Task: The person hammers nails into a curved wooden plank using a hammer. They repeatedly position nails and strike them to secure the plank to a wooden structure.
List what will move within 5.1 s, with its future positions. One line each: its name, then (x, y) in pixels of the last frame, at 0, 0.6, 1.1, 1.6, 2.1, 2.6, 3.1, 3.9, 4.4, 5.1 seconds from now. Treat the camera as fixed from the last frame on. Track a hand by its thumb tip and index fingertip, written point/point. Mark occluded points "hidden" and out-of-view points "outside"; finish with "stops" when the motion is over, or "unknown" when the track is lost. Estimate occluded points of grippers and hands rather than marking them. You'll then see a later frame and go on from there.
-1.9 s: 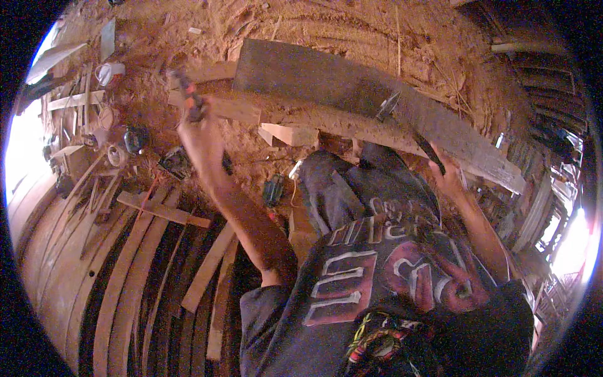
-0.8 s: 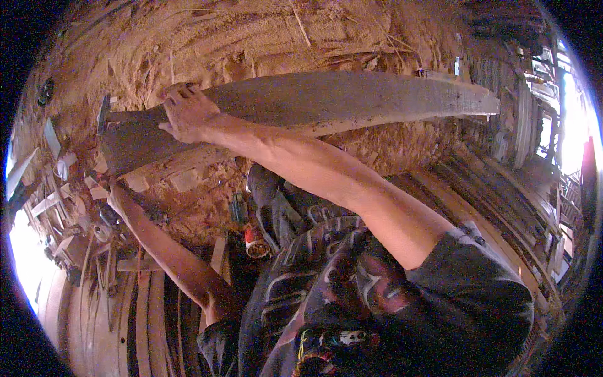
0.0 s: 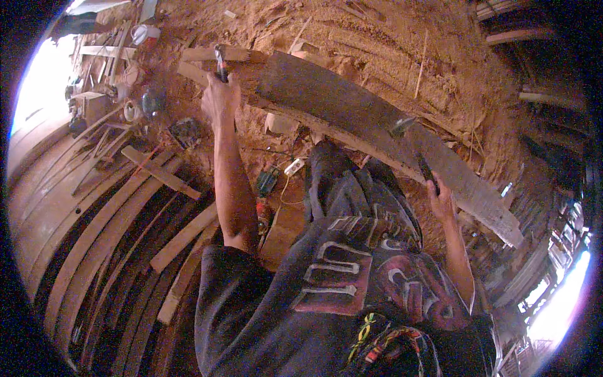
hammer with black grip: (415, 149) (332, 82) (389, 137) (392, 136) (391, 115) (398, 75) (376, 82) (359, 80) (372, 77) (416, 103)
bunch of metal nails: hidden hidden (292, 49) (298, 51) (309, 53) (316, 51) (321, 56) (316, 61) (318, 57) (324, 56)
left hand: (232, 75)/(214, 78) (217, 68)/(204, 64) (292, 46)/(295, 45) (299, 47)/(300, 46) (310, 51)/(311, 44) (316, 55)/(321, 53) (320, 58)/(324, 55) (324, 63)/(323, 51) (322, 64)/(324, 58) (326, 60)/(325, 54)
right hand: (427, 182)/(433, 171) (353, 112)/(364, 102) (399, 172)/(408, 165) (398, 172)/(409, 160) (398, 167)/(407, 158) (380, 135)/(394, 118) (380, 128)/(395, 112) (384, 122)/(397, 108) (382, 125)/(397, 113) (399, 116)/(413, 111)

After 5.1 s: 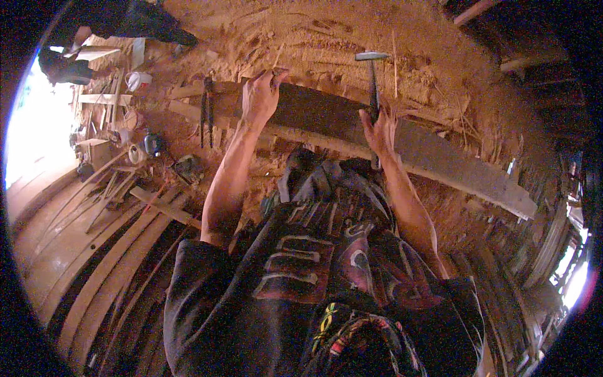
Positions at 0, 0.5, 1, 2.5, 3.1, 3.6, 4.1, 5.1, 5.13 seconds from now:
hammer with black grip: (374, 94) (369, 101) (370, 99) (357, 74) (324, 95) (351, 97) (396, 119) stops
bunch of metal nails: (278, 74) (259, 82) (267, 84) (281, 75) (284, 74) (282, 74) hidden hidden hidden
left hand: (280, 78)/(279, 73) (247, 63)/(254, 73) (259, 70)/(264, 72) (287, 80)/(288, 77) (286, 77)/(284, 74) (289, 78)/(288, 80) (297, 65)/(300, 81) (288, 94)/(288, 90) (273, 87)/(275, 83)
right hand: (360, 110)/(374, 103) (349, 119)/(371, 108) (350, 117)/(372, 106) (347, 120)/(358, 105) (333, 125)/(345, 119) (348, 129)/(362, 127) (376, 136)/(400, 122) (372, 142)/(399, 126) (373, 142)/(399, 126)

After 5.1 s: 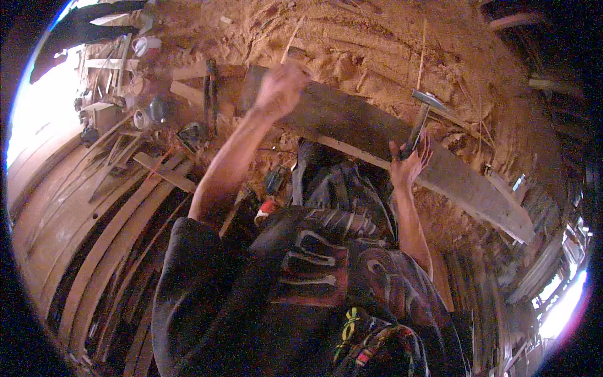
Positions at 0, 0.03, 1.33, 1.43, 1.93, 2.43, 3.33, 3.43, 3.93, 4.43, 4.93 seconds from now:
hammer with black grip: (417, 127) (418, 129) (337, 64) (477, 79) (401, 44) (399, 99) (417, 110) (419, 110) (412, 112) (389, 107) (378, 106)
bunch of metal nails: hidden hidden (300, 66) (298, 65) (300, 65) (304, 63) (314, 67) (315, 67) (321, 70) (278, 68) (256, 48)
left hand: (307, 81)/(309, 77) (292, 71)/(294, 67) (299, 68)/(304, 65) (297, 69)/(301, 65) (300, 69)/(302, 66) (310, 68)/(305, 65) (325, 79)/(318, 68) (322, 79)/(316, 69) (318, 82)/(313, 74) (282, 52)/(284, 58) (242, 43)/(253, 53)
right hand: (391, 144)/(421, 132) (391, 144)/(422, 132) (354, 126)/(373, 99) (362, 135)/(382, 104) (348, 117)/(373, 98) (379, 116)/(399, 108) (394, 126)/(414, 115) (397, 127)/(412, 119) (390, 125)/(405, 122) (366, 125)/(385, 127) (359, 126)/(375, 124)

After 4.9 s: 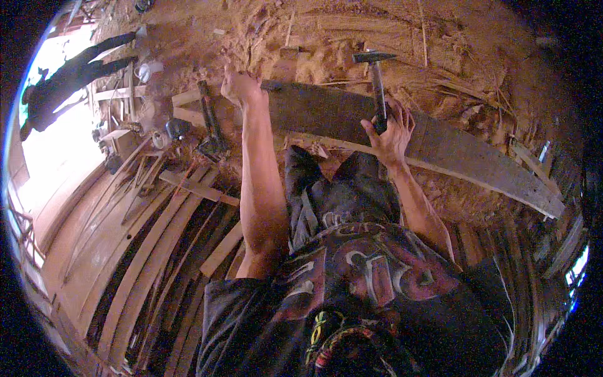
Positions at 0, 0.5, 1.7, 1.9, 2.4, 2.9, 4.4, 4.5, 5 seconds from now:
hammer with black grip: (379, 96) (382, 99) (387, 98) (389, 92) (388, 86) (397, 101) (431, 148) (329, 110) (416, 98)
bunch of metal nails: (242, 64) (227, 54) (252, 32) (278, 74) (277, 64) (286, 49) (304, 57) (301, 59) (286, 71)
left hand: (224, 62)/(237, 70) (237, 62)/(232, 66) (261, 48)/(250, 46) (284, 77)/(275, 69) (285, 63)/(283, 63) (288, 45)/(292, 42) (307, 66)/(313, 65) (307, 65)/(314, 65) (326, 65)/(325, 74)
right hand: (362, 122)/(380, 116) (365, 121)/(379, 115) (369, 125)/(388, 111) (372, 117)/(393, 100) (373, 107)/(394, 93) (375, 118)/(388, 120) (346, 144)/(360, 131) (341, 144)/(354, 130) (393, 108)/(417, 104)

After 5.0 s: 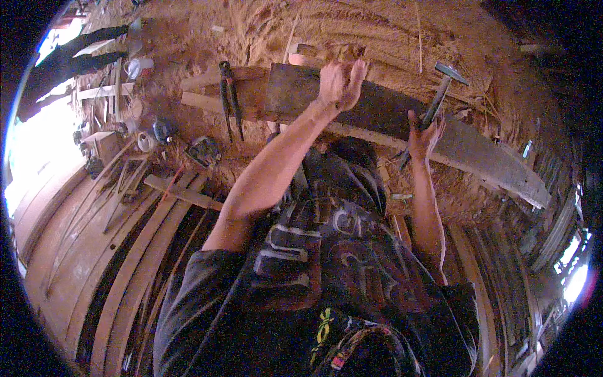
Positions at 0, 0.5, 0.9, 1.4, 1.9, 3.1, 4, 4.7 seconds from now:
hammer with black grip: (435, 104) (435, 108) (433, 108) (430, 104) (412, 107) (413, 128) stops
black pincers with orange bands: (230, 98) (230, 98) (230, 98) (230, 98) (230, 98) (222, 98) (302, 104) (317, 59)
bunch of metal nails: (317, 68) (302, 79) (290, 88) (305, 92) (307, 84) hidden hidden hidden
left hand: (364, 67)/(355, 75) (377, 122)/(369, 121) (341, 97)/(330, 95) (311, 86)/(310, 81) (311, 84)/(310, 76) (241, 101)/(220, 91) (328, 106)/(341, 107) (324, 80)/(341, 81)
right hand: (410, 111)/(429, 108) (406, 122)/(422, 124) (404, 122)/(429, 114) (404, 116)/(417, 119) (396, 131)/(408, 130) (303, 113)/(313, 111) (337, 146)/(323, 128) (383, 78)/(352, 72)

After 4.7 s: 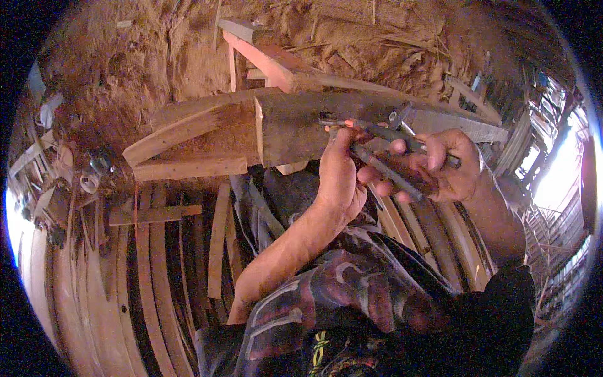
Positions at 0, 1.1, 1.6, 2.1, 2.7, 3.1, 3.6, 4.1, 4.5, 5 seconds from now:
hammer with black grip: (405, 125) (405, 125) (405, 125) (405, 125) (405, 125) (394, 124) (416, 168) (416, 179) (398, 153) (401, 149)
black pincers with orange bands: (379, 151) (375, 128) (366, 171) (357, 146) (336, 144) stops
bunch of metal nails: hidden hidden hidden (306, 168) (332, 95) (328, 84) (348, 93) (348, 94) (351, 92) (359, 103)
left hand: (342, 124)/(365, 125) (358, 118)/(375, 124) (358, 159)/(364, 153) (316, 172)/(309, 160) (348, 95)/(342, 79) (332, 91)/(333, 81) (350, 111)/(349, 101) (347, 108)/(350, 100) (345, 104)/(347, 100) (371, 117)/(360, 105)
right hand: (434, 158)/(401, 144) (432, 134)/(391, 121) (411, 216)/(390, 194) (381, 194)/(376, 172) (381, 150)/(396, 136) (396, 152)/(408, 142) (386, 192)/(389, 176) (390, 193)/(394, 177) (380, 184)/(387, 173) (390, 171)/(391, 163)

